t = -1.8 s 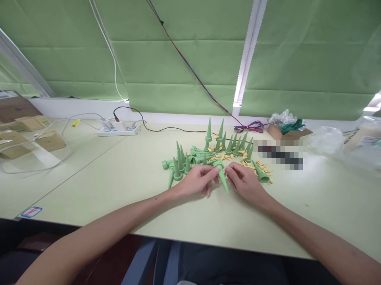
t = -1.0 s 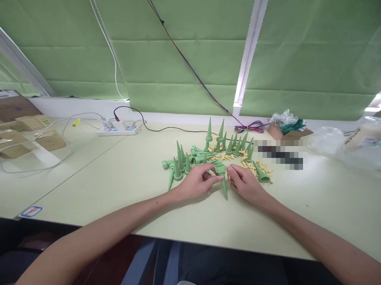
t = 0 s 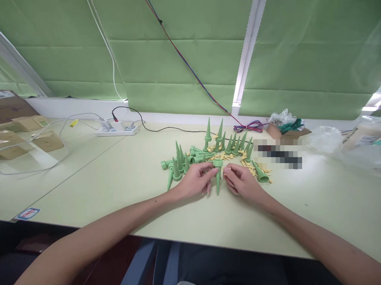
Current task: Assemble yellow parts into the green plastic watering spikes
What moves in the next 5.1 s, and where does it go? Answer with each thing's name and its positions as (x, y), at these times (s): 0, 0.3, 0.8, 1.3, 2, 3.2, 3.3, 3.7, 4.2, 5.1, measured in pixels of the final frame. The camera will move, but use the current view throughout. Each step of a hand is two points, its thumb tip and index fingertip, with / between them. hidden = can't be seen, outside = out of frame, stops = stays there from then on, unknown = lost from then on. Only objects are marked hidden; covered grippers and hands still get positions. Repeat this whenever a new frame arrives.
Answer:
right hand: (223, 168)/(229, 180) (222, 169)/(230, 181) (221, 172)/(230, 183) (221, 175)/(232, 184) (222, 175)/(230, 183) (225, 171)/(229, 180) (224, 171)/(229, 180) (223, 168)/(228, 181) (224, 166)/(226, 180) (221, 172)/(227, 184)

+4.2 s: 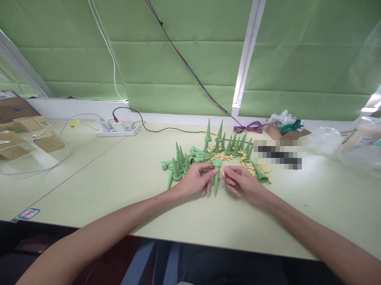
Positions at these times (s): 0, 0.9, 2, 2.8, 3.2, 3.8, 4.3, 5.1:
right hand: (223, 167)/(225, 180) (221, 173)/(227, 185) (224, 179)/(230, 186) (223, 174)/(229, 184) (223, 175)/(230, 185) (222, 169)/(222, 182) (223, 167)/(224, 180) (222, 170)/(223, 183)

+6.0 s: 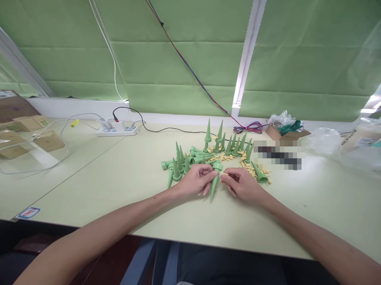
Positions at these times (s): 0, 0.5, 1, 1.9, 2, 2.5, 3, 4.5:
green plastic watering spike: (215, 179) (215, 181) (215, 180) (218, 179) (218, 180) (219, 182) stops
left hand: (223, 173)/(215, 181) (223, 175)/(216, 182) (223, 175)/(215, 181) (222, 171)/(220, 184) (222, 171)/(221, 184) (225, 175)/(225, 186) (227, 180)/(228, 188) (228, 179)/(224, 188)

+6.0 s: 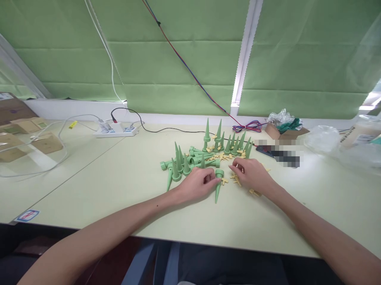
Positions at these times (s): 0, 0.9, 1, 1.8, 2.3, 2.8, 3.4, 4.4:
small yellow plastic screw: hidden hidden hidden hidden hidden (219, 169) (218, 171) (225, 163)
left hand: (221, 178)/(209, 186) (222, 188)/(227, 187) (221, 187)/(224, 187) (219, 185)/(218, 186) (218, 181)/(219, 181) (216, 170)/(212, 177) (216, 169)/(214, 179) (219, 184)/(221, 177)
right hand: (232, 166)/(236, 172) (233, 164)/(230, 159) (233, 162)/(229, 155) (235, 162)/(230, 159) (236, 162)/(230, 160) (224, 171)/(220, 169) (221, 174)/(218, 173) (227, 164)/(225, 167)

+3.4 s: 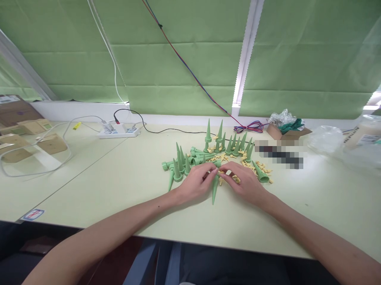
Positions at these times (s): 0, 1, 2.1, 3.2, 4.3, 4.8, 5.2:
small yellow plastic screw: (220, 171) (227, 163) (226, 170) (223, 171) stops
left hand: (217, 170)/(215, 179) (220, 184)/(222, 177) (218, 177)/(219, 169) (219, 179)/(221, 172) stops
right hand: (223, 174)/(219, 174) (229, 165)/(226, 168) (229, 167)/(230, 175) (224, 172)/(222, 174) (224, 170)/(232, 183) (223, 173)/(224, 179) (223, 171)/(227, 182)

